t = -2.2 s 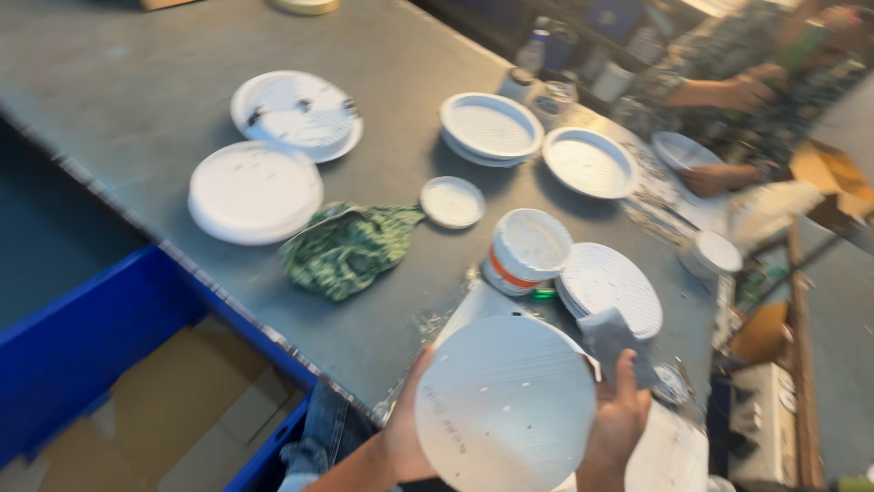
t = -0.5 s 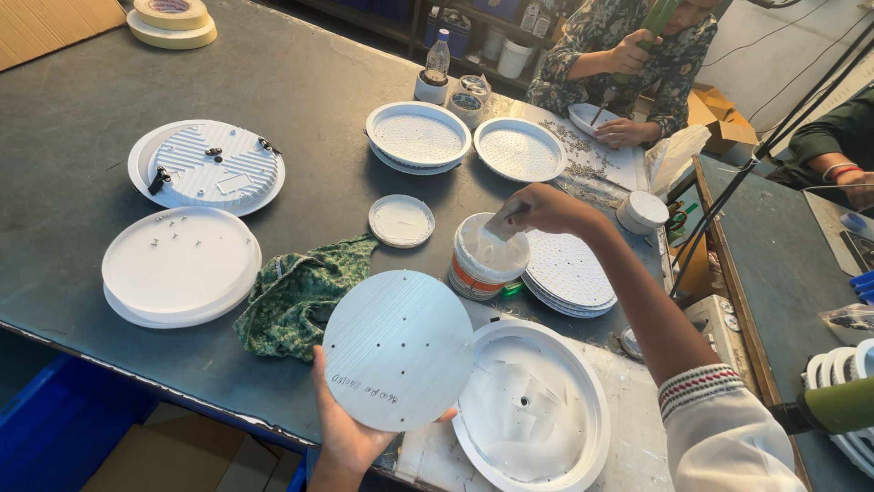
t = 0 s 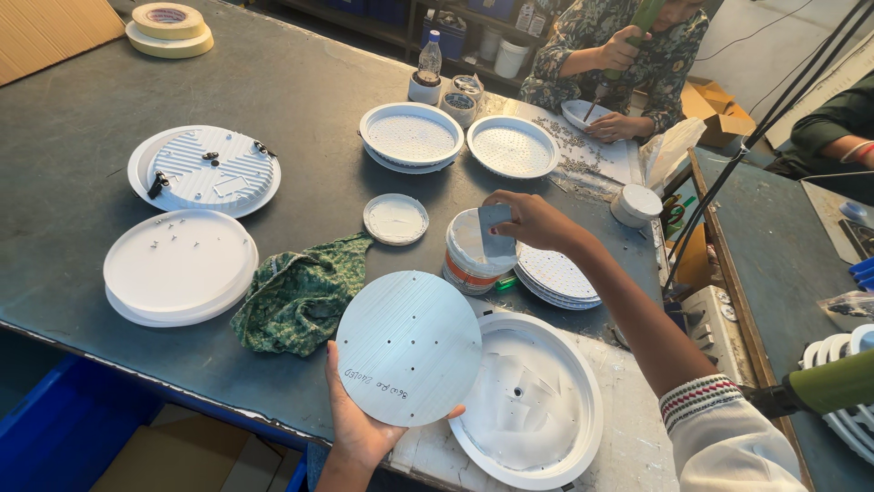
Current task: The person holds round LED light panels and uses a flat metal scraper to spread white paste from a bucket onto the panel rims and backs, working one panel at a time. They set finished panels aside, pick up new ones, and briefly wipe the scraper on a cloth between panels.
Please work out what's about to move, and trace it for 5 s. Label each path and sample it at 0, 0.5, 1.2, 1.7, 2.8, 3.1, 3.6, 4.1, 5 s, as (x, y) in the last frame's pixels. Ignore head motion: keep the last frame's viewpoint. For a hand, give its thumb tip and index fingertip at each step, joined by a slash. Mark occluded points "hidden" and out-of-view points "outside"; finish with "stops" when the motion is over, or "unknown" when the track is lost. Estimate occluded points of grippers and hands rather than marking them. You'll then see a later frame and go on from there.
round LED board with metal back: (408, 347) (406, 348) (416, 343) (449, 335) (508, 365) (527, 351) (517, 356) (504, 355) (509, 360)
flat metal scraper: (497, 231) (497, 223) (495, 224) (516, 290) (570, 333) (579, 342) (551, 395) (503, 405) (546, 401)
left hand: (327, 347)/(388, 327) (323, 350)/(382, 332) (335, 342)/(391, 327) (374, 332)/(434, 310) (477, 399)/(502, 355) (497, 398)/(516, 348) (492, 372)/(515, 350) (458, 335)/(498, 334) (453, 342)/(506, 338)
right hand: (492, 233)/(486, 207) (491, 222)/(486, 200) (492, 224)/(503, 204) (521, 307)/(519, 278) (575, 336)/(562, 337) (569, 345)/(567, 336) (534, 386)/(536, 350) (529, 418)/(514, 394) (563, 422)/(548, 390)

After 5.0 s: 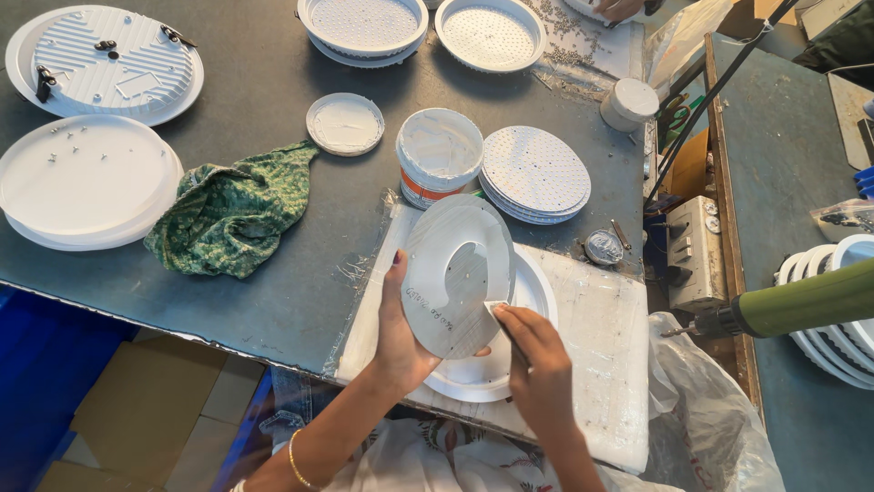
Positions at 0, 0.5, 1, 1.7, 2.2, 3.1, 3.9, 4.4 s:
round LED board with metal back: (457, 276) (485, 272) (498, 261) (459, 259) (478, 272) (467, 277) (474, 277) (460, 288)
flat metal scraper: (500, 316) (513, 322) (516, 349) (484, 318) (513, 279) (476, 348) (489, 319) (465, 355)
left hand: (391, 258)/(459, 253) (451, 296)/(483, 268) (477, 332)/(494, 248) (422, 303)/(461, 284) (439, 302)/(481, 287) (423, 301)/(465, 286) (422, 287)/(469, 274) (398, 268)/(452, 257)
right hand: (516, 335)/(501, 305) (506, 327)/(503, 300) (498, 350)/(495, 340) (479, 331)/(475, 304) (505, 281)/(501, 250) (476, 346)/(473, 314) (485, 335)/(470, 301) (500, 362)/(470, 340)

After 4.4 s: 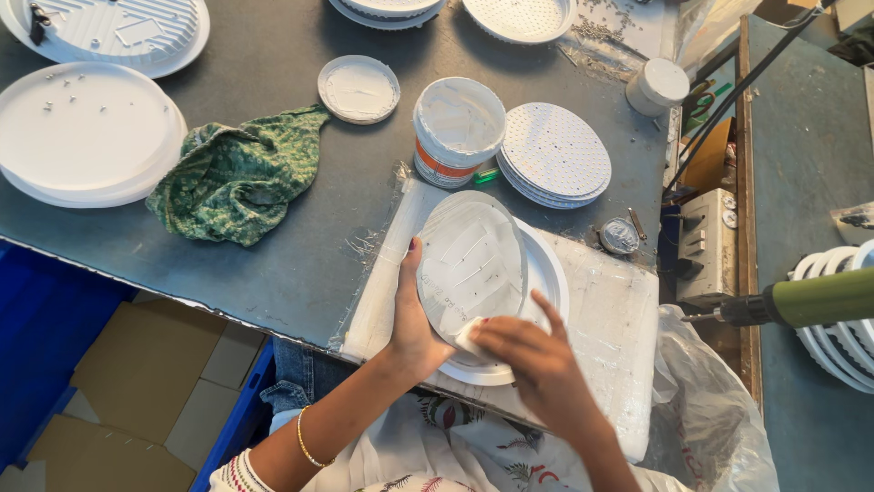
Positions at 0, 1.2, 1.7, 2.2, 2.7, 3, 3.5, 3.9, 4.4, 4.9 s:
round LED board with metal back: (471, 269) (461, 268) (461, 251) (438, 224) (481, 299) (484, 300) (479, 299) (476, 297) (470, 295) (476, 69)
flat metal scraper: (472, 338) (515, 271) (443, 315) (604, 317) (611, 306) (610, 305) (605, 312) (609, 310) (610, 315) (609, 317)
white round panel housing: (489, 297) (489, 297) (489, 297) (489, 297) (489, 297) (489, 297) (489, 297) (481, 297) (478, 297) (483, 71)
left hand: (409, 245)/(464, 237) (395, 248)/(459, 240) (386, 233)/(450, 223) (374, 233)/(440, 205) (492, 389)/(509, 310) (463, 332)/(464, 273) (451, 347)/(461, 303) (415, 294)/(381, 241) (426, 318)/(427, 321) (382, 125)/(391, 125)
right hand: (507, 346)/(479, 323) (533, 289)/(512, 253) (465, 348)/(437, 307) (592, 321)/(588, 290) (604, 313)/(610, 286) (608, 315)/(614, 288) (598, 316)/(606, 293) (601, 316)/(609, 289) (600, 319)/(609, 293) (601, 319)/(610, 300)

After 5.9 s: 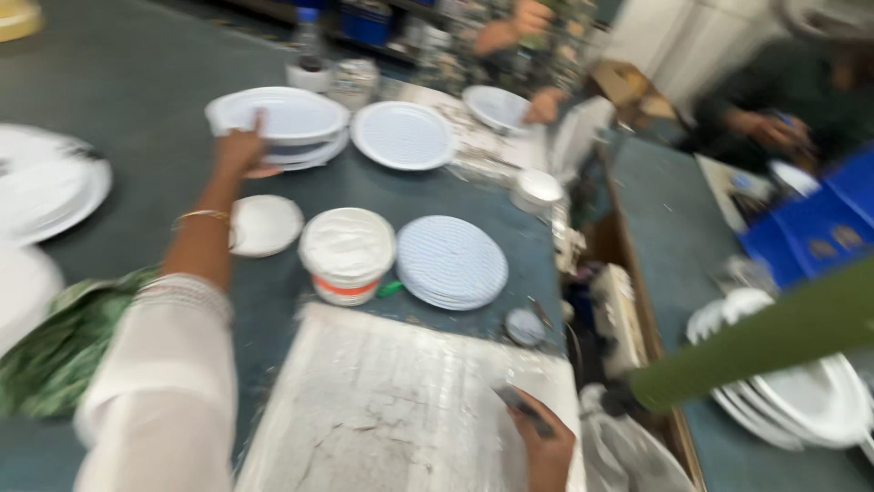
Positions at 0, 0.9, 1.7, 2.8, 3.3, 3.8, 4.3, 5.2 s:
round LED board with metal back: (279, 113) hidden hidden hidden (249, 130) stops
flat metal scraper: (523, 410) (493, 439) (509, 361) (493, 349) (253, 245) (242, 270) stops
white round panel housing: (279, 116) hidden hidden hidden (235, 133) stops
green patterned cloth: (66, 348) (66, 348) (66, 348) (66, 348) (154, 304) (151, 350) (165, 352) (163, 354)
left hand: (290, 145)/(266, 91) (298, 386)/(307, 388) outside (109, 348)/(56, 313) (113, 318)/(103, 332) (290, 387)/(281, 366) (302, 407)/(295, 388) (289, 395)/(275, 384)
right hand: (515, 415)/(517, 394) (505, 454)/(500, 429) (518, 367)/(519, 363) (497, 354)/(500, 337) (253, 239)/(255, 229) (249, 267)/(241, 270) stops

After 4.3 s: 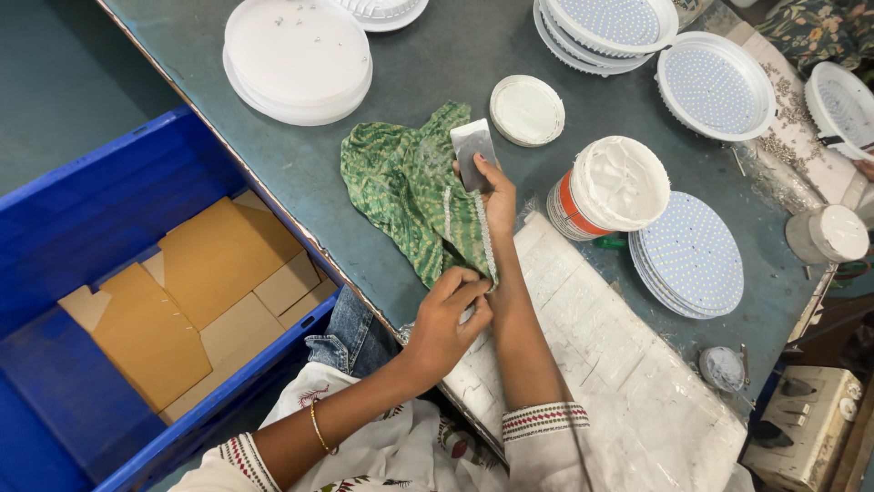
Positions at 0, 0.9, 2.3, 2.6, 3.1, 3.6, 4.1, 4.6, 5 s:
flat metal scraper: (474, 154) (481, 152) (492, 159) (495, 156) (493, 158) (497, 156) (524, 144) (676, 146) (705, 157)
green patterned cloth: (414, 191) (411, 192) (426, 233) (428, 226) (426, 227) (431, 240) (424, 189) (407, 214) (446, 228)
left hand: (483, 302)/(487, 283) (478, 285)/(472, 269) (492, 338)/(491, 309) (494, 305)/(491, 287) (492, 316)/(492, 293) (483, 332)/(490, 312) (404, 166)/(381, 133) (355, 213)/(322, 208) (382, 228)/(380, 227)
right hand: (483, 156)/(473, 153) (486, 153)/(479, 149) (500, 160)/(498, 147) (505, 159)/(504, 143) (504, 163)/(503, 146) (509, 162)/(508, 146) (540, 146)/(536, 139) (692, 160)/(692, 155) (726, 173)/(727, 159)

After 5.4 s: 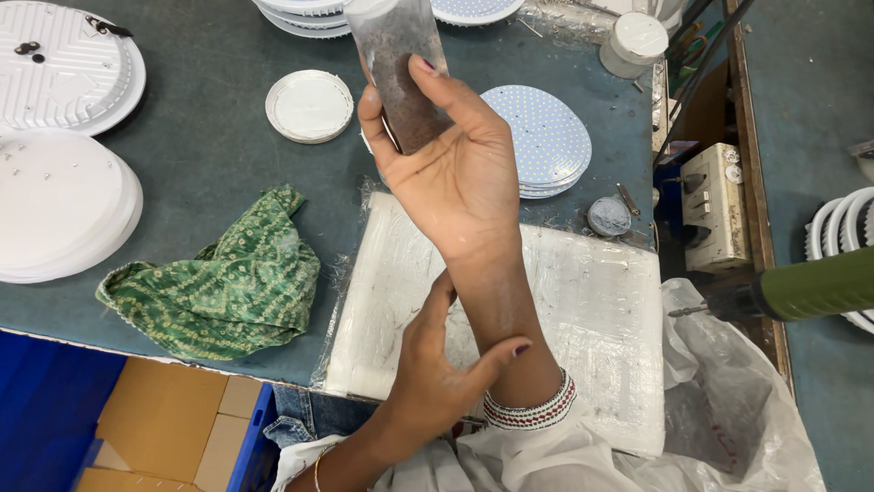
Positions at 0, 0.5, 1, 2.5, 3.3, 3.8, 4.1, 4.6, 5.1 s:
flat metal scraper: (402, 71) (393, 72) (404, 71) outside outside outside outside outside (481, 261)
white round panel housing: hidden hidden hidden outside outside outside outside (703, 491) (436, 325)
left hand: (521, 344)/(473, 271) (493, 296)/(479, 276) (516, 334)/(484, 273) (566, 335)/(571, 328) (544, 311)/(552, 328) (555, 309)/(565, 329) (563, 313)/(573, 324) (514, 314)/(609, 337) (362, 280)/(391, 274)
right hand: (430, 73)/(420, 55) (427, 78)/(421, 64) (437, 72)/(433, 54) outside outside outside outside outside/(854, 482) (484, 258)/(479, 248)

